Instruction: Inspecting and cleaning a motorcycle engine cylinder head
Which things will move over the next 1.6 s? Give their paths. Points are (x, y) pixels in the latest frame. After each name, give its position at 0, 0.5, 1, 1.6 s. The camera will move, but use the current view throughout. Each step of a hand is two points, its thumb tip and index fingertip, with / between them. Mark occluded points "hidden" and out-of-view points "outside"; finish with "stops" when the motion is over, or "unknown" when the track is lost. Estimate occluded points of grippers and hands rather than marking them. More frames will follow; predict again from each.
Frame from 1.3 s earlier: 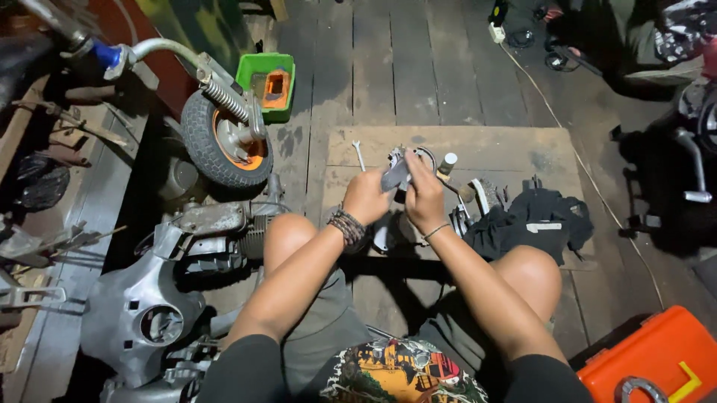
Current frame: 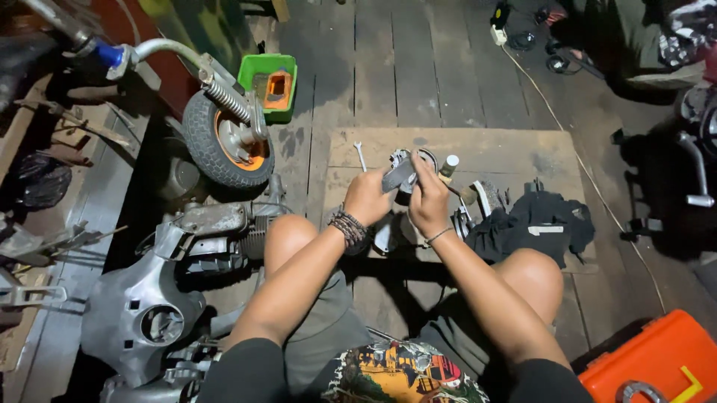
right hand: (421, 183)/(411, 154) (411, 183)/(399, 159) (416, 177)/(407, 152) (404, 184)/(393, 163)

